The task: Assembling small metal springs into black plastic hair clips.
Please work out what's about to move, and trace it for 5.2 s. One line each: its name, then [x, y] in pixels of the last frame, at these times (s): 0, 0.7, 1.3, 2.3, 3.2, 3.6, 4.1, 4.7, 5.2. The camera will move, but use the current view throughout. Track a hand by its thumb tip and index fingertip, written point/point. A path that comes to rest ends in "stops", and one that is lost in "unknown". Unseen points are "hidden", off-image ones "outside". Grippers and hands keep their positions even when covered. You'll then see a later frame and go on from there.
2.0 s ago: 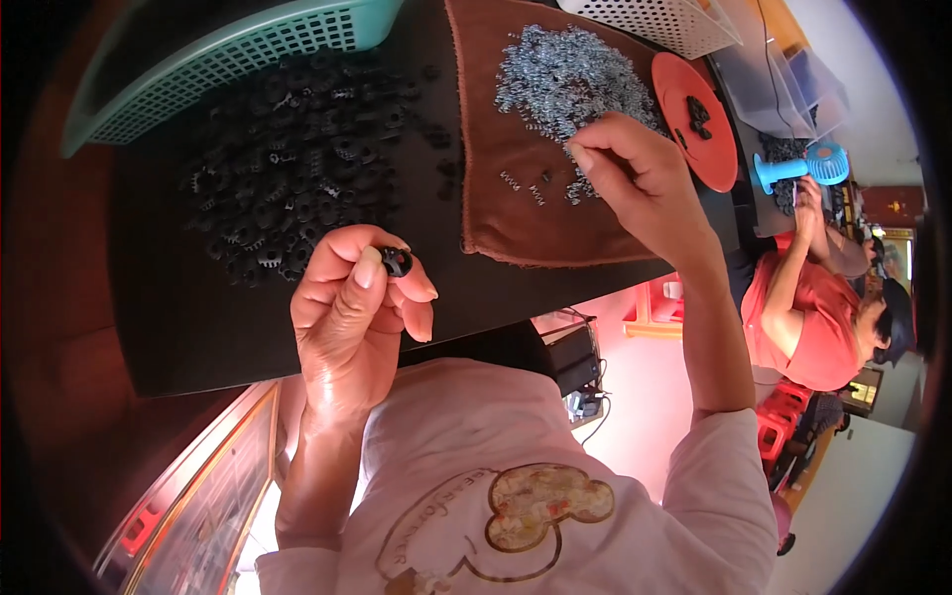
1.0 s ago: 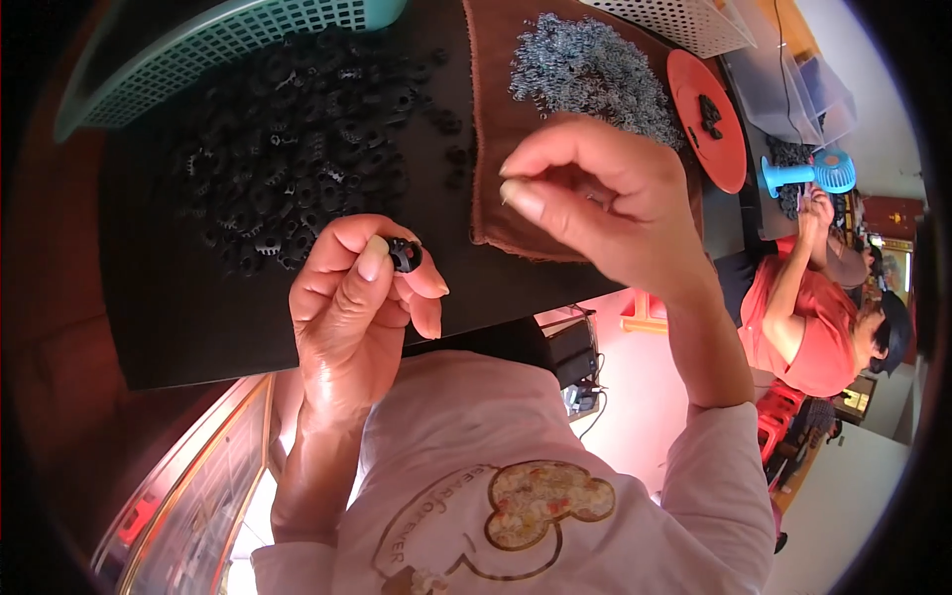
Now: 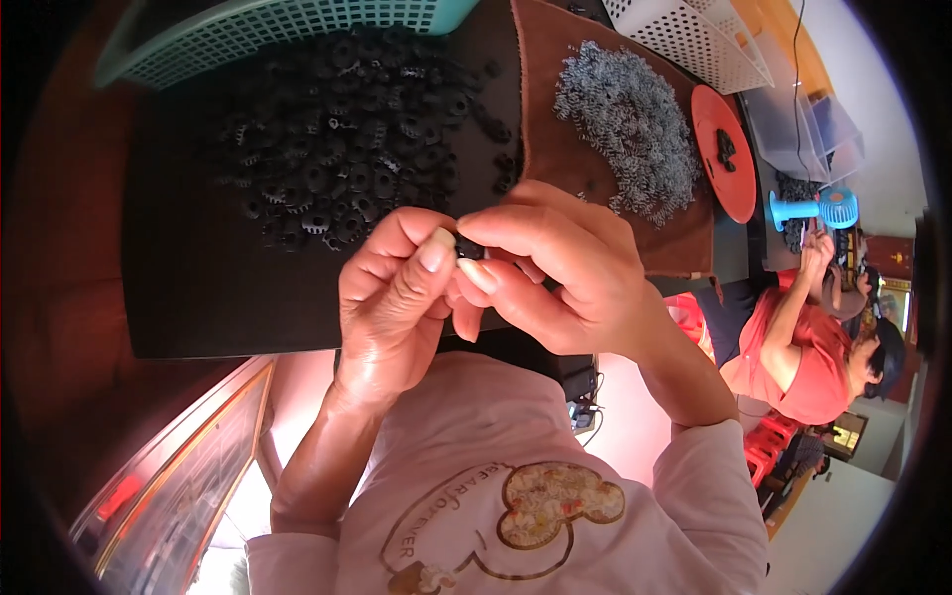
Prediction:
black plastic hair clip: [467, 247] [462, 265] [462, 265] [465, 268] [460, 257] [466, 261] [470, 266] [473, 268] [479, 273]
black plastic clip half: hidden hidden hidden [467, 94] [504, 251] [504, 261] [494, 264] hidden hidden
left hand: [426, 237]/[462, 240] [440, 259]/[478, 254] [451, 264]/[479, 264] [455, 265]/[481, 266] [440, 251]/[472, 249] [451, 253]/[469, 260] [462, 261]/[473, 263] [469, 267]/[478, 265] [482, 278]/[483, 277]
right hand: [483, 262]/[472, 229] [491, 283]/[481, 248] [552, 153]/[551, 142] [485, 106]/[498, 91] [534, 261]/[529, 249] [535, 270]/[537, 265] [520, 268]/[528, 267] [538, 272]/[545, 275] [546, 281]/[545, 283]

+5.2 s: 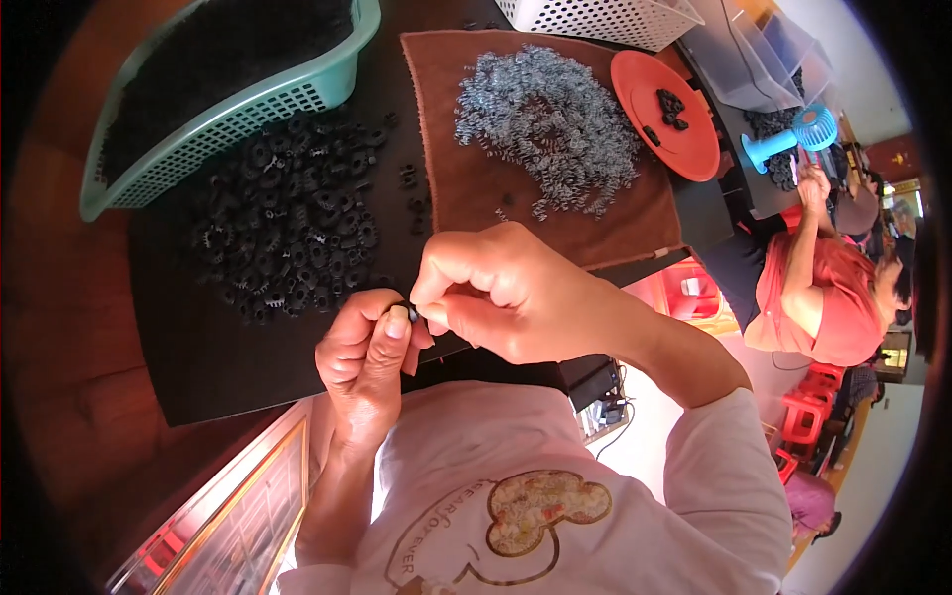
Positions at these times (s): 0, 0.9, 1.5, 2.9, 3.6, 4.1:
black plastic hair clip: [409, 311] [415, 305] [433, 322] [641, 96] stops
left hand: [399, 318]/[409, 315] [393, 311]/[414, 310] [414, 318]/[437, 324] [405, 315]/[432, 317] [427, 318]/[447, 320] [427, 318]/[442, 316]
right hand: [448, 309]/[447, 312] [438, 306]/[449, 302] [445, 338]/[447, 295] [558, 148]/[550, 133] [403, 180]/[401, 175] [395, 204]/[399, 188]

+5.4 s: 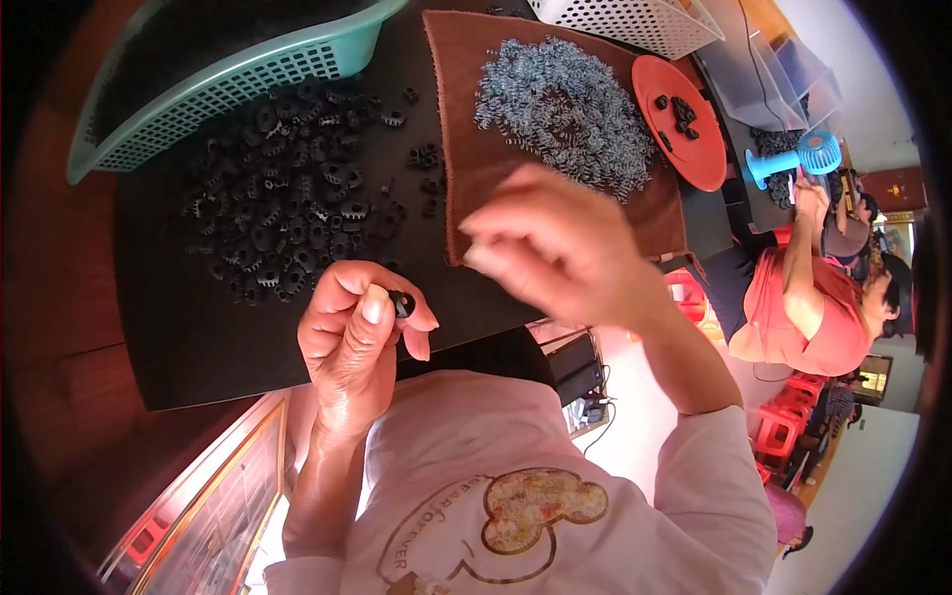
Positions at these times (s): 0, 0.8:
right hand: [492, 254]/[487, 232] [521, 218]/[514, 204]

